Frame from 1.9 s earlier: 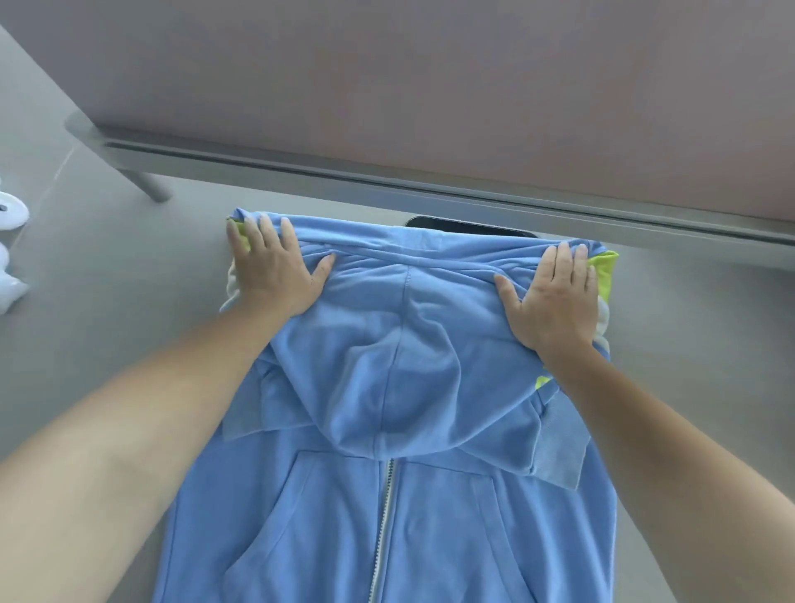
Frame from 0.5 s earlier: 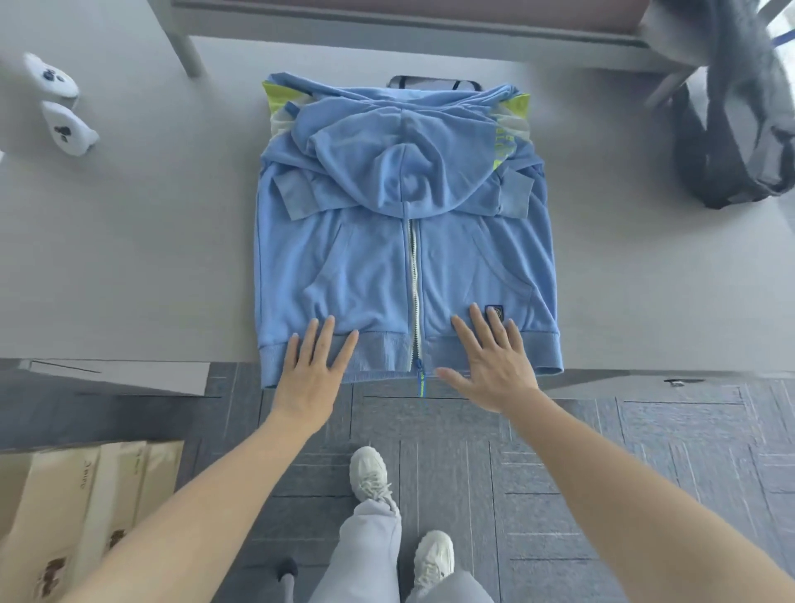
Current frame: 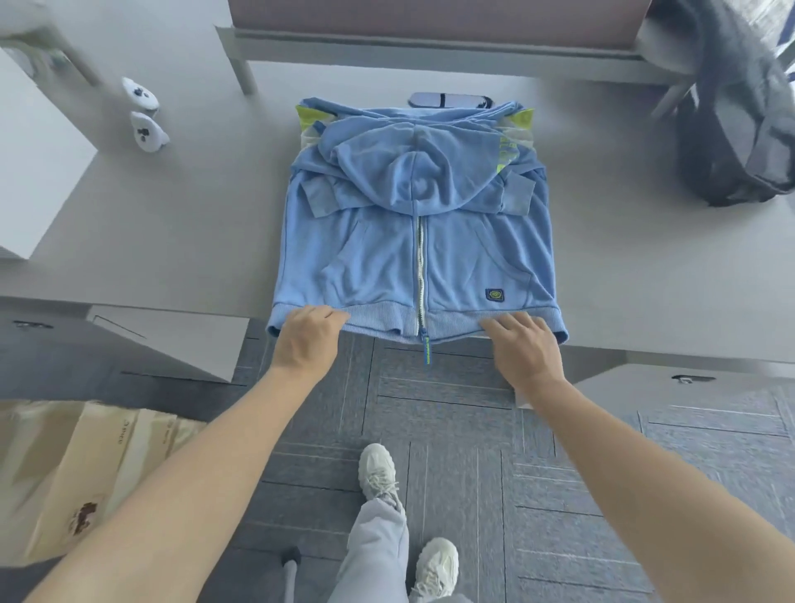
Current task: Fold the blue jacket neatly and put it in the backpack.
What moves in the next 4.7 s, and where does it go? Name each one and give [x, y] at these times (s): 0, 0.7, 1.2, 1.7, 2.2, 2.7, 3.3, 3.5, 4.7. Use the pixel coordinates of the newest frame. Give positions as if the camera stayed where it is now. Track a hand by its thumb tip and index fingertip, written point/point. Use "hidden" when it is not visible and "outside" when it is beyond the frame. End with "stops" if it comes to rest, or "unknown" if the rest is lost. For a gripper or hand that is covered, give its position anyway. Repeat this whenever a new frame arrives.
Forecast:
blue hooded jacket: [417, 224] [410, 201] [418, 181] [415, 193] [414, 188] [417, 177] [404, 183] [379, 198] [339, 51]
left hand: [314, 337]/[334, 328] [328, 232]/[344, 242] [329, 102]/[343, 112] [342, 137]/[354, 122] [402, 147]/[389, 139] [430, 144]/[417, 127] [388, 145]/[365, 165] [344, 160]/[331, 176] [287, 82]/[293, 28]
right hand: [511, 350]/[492, 337] [507, 225]/[493, 226] [490, 89]/[490, 98] [466, 133]/[461, 125] [436, 148]/[449, 143] [454, 143]/[470, 132] [414, 147]/[407, 127] [400, 164]/[418, 150] [408, 72]/[399, 18]

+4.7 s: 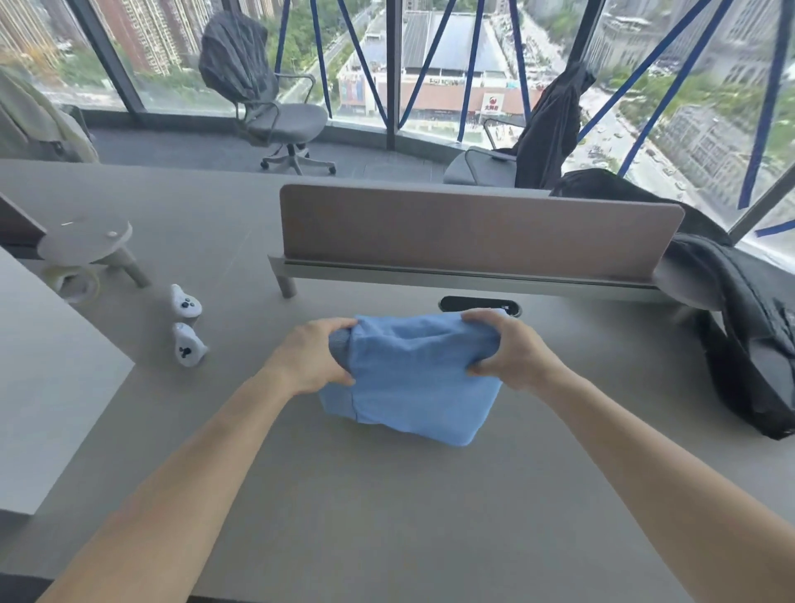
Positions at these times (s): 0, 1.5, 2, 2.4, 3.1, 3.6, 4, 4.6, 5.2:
blue hooded jacket: [412, 373] [434, 448] [436, 443] [433, 449] [436, 445] [436, 445] [435, 442] [433, 452] [434, 440]
left hand: [353, 381]/[358, 321] [365, 445]/[361, 434] [434, 398]/[416, 369] [434, 414]/[419, 386] [447, 415]/[418, 407] [422, 429]/[419, 415] [409, 415]/[412, 408] [431, 413]/[427, 403] [406, 378]/[399, 366]
right hand: [471, 369]/[460, 317] [482, 426]/[485, 401] [465, 367]/[460, 358] [417, 359]/[422, 351] [442, 378]/[447, 385] [432, 394]/[429, 393] [431, 401]/[438, 405] [422, 361]/[417, 364] [449, 347]/[450, 355]

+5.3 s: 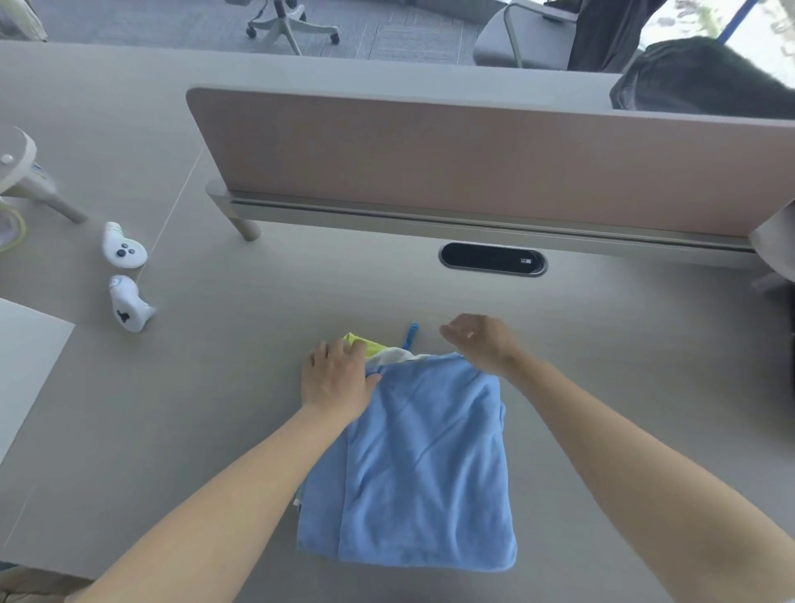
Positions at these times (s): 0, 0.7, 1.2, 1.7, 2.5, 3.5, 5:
blue hooded jacket: [407, 455] [415, 448] [421, 492] outside hidden outside outside
left hand: [378, 370]/[360, 350] [385, 409]/[340, 413] [398, 452]/[383, 438] [603, 572]/[579, 531] unknown
right hand: [443, 329]/[448, 334] [445, 399]/[489, 366] [459, 458]/[470, 456] outside unknown

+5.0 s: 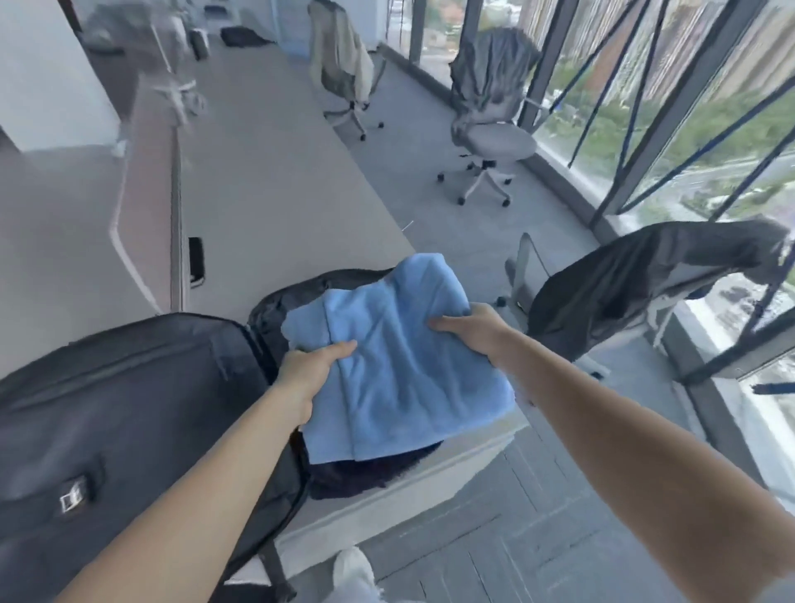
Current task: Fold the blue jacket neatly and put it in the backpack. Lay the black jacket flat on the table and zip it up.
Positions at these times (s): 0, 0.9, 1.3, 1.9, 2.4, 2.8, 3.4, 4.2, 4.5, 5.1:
blue hooded jacket: [397, 363] [385, 350] [382, 353] [369, 330] stops
black jacket: [627, 283] [627, 283] [627, 283] [627, 283] [636, 274] [626, 289] [621, 284] [647, 260] [643, 254] [663, 203]
left hand: [363, 343]/[349, 351] [387, 353]/[349, 339] [384, 354]/[352, 345] [565, 259]/[565, 258] [749, 240]/[731, 232] [745, 242]/[732, 219] [766, 188]/[758, 190] outside/[794, 156] outside outside
right hand: [424, 323]/[435, 321] [395, 357]/[375, 326] [391, 354]/[373, 329] [621, 257]/[614, 263] outside [768, 247]/[779, 245] outside/[778, 190] outside outside outside

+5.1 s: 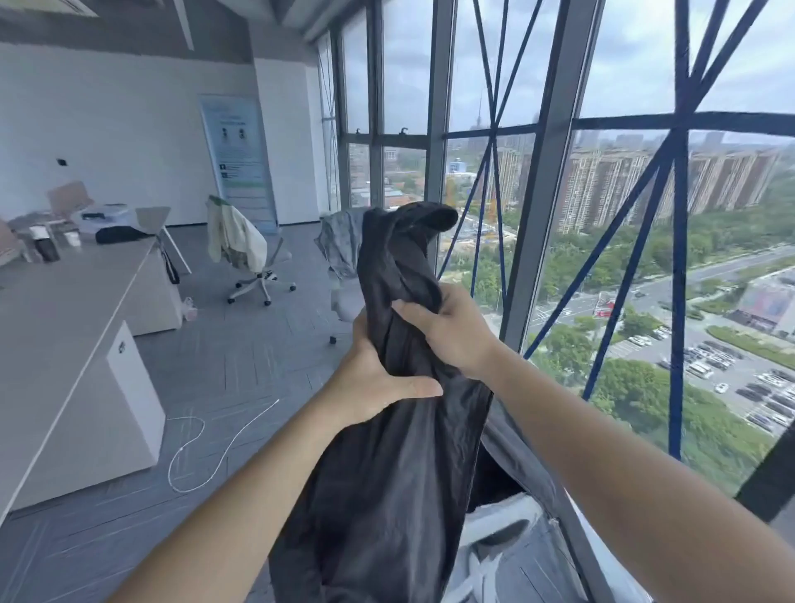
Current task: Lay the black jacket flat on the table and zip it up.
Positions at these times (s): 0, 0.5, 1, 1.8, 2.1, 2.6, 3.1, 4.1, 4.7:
black jacket: [391, 441] [327, 380] [124, 399] outside outside outside outside [25, 304] [15, 300]
left hand: [443, 389]/[388, 307] [327, 266]/[323, 256] [77, 220]/[57, 204] outside outside outside outside outside outside
right hand: [397, 303]/[393, 309] [305, 236]/[305, 254] [68, 295]/[73, 290] outside outside outside outside [8, 248]/[1, 252] outside

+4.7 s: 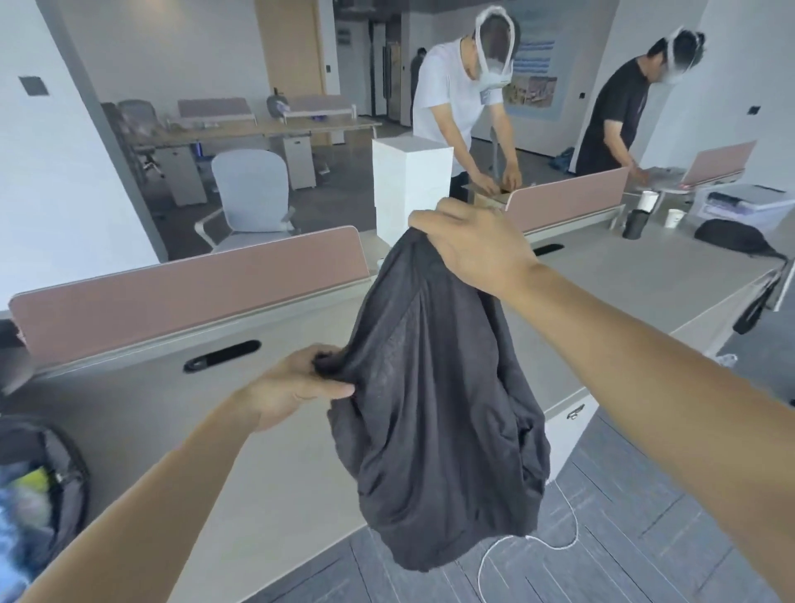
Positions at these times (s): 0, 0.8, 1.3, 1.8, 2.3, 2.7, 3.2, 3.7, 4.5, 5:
black jacket: [435, 404] [461, 456] [473, 479] [429, 466] [423, 467] [404, 423] [277, 459] [292, 400] [310, 451] [282, 444]
left hand: [355, 393]/[356, 362] [438, 460]/[438, 438] [351, 510]/[353, 501] [320, 437]/[307, 466] [257, 423]/[284, 442] [215, 385]/[243, 388] [114, 368]/[134, 351] [206, 321]/[201, 321] [309, 444]/[310, 435] [298, 392]/[306, 413]
right hand: [441, 225]/[420, 223] [530, 288]/[510, 282] [493, 380]/[507, 351] [483, 335]/[515, 335] [456, 329]/[452, 339] [432, 280]/[434, 281] [347, 292]/[340, 279] [352, 291]/[342, 283] [362, 413]/[378, 404] [308, 421]/[299, 428]

